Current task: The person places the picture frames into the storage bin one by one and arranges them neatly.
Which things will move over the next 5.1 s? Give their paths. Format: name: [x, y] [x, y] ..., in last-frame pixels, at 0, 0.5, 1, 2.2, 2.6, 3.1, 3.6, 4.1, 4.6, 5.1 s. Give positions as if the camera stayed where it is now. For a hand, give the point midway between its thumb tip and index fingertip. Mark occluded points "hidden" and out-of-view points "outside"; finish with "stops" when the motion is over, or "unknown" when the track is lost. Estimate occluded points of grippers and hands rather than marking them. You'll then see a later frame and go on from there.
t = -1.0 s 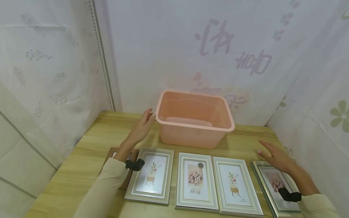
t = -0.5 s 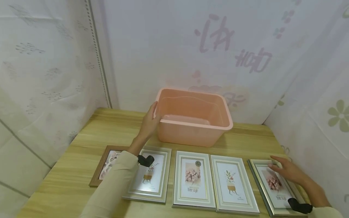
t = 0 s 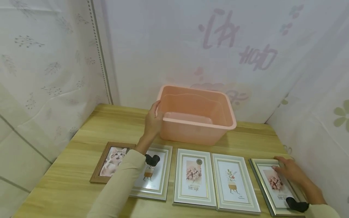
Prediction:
champagne-gold picture frame with pink bouquet print: [278, 187] [279, 183] [286, 171] [276, 119] [271, 106] [259, 90] [243, 86] [231, 93] [225, 102] [223, 106]
right hand: [272, 163] [278, 160] [290, 142] [297, 98] [295, 85] [285, 72] [268, 68] [249, 78] [237, 88] [231, 92]

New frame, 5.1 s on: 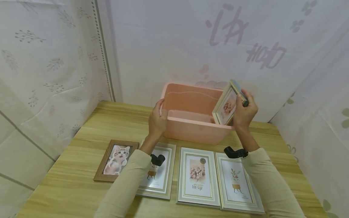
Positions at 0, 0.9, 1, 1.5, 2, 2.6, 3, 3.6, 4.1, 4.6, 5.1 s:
champagne-gold picture frame with pink bouquet print: [229, 105] [224, 115] stops
right hand: [238, 91] [231, 106] [232, 106] [232, 106] [230, 105] [244, 115] [242, 135] [237, 156] [235, 159] stops

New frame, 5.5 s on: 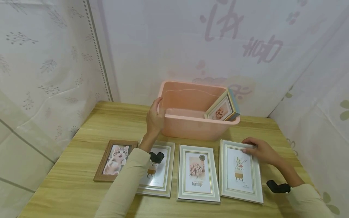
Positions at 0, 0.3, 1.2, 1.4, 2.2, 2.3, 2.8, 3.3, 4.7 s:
white picture frame with potted plant print: [240, 171] [242, 165] [252, 158] [253, 157] [248, 142] [247, 139] [244, 127] [243, 119] [239, 96]
right hand: [240, 148] [245, 142] [255, 133] [256, 133] [259, 119] [260, 116] [261, 105] [262, 97] [263, 79]

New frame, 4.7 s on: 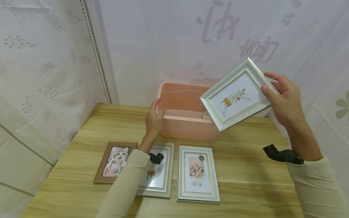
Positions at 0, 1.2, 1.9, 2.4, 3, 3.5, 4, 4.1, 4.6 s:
white picture frame with potted plant print: [236, 96] [226, 92] [218, 99] [214, 102] [212, 105] stops
right hand: [260, 79] [242, 80] [228, 88] [222, 91] [217, 96] [214, 98] [212, 101] stops

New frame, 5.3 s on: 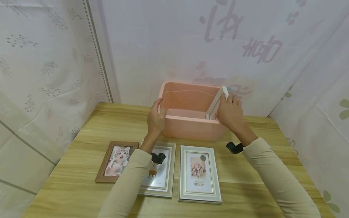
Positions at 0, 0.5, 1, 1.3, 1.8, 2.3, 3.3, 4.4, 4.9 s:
right hand: [217, 102] [219, 100] [219, 100] [220, 102] [218, 106] [213, 116] [203, 143] [201, 153] [201, 153]

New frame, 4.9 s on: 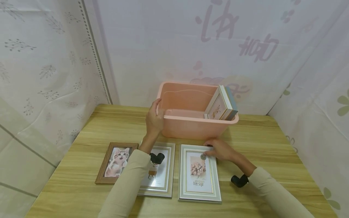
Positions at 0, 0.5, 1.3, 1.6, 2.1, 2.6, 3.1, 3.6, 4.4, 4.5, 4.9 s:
white picture frame with bouquet print and round sticker: [198, 173] [199, 171] [201, 171] [202, 172] [205, 162] [209, 146] [212, 131] [216, 121] [220, 113] stops
right hand: [200, 152] [200, 148] [201, 147] [201, 147] [206, 135] [214, 120] [221, 106] [226, 97] [231, 88] [232, 87] [233, 86]

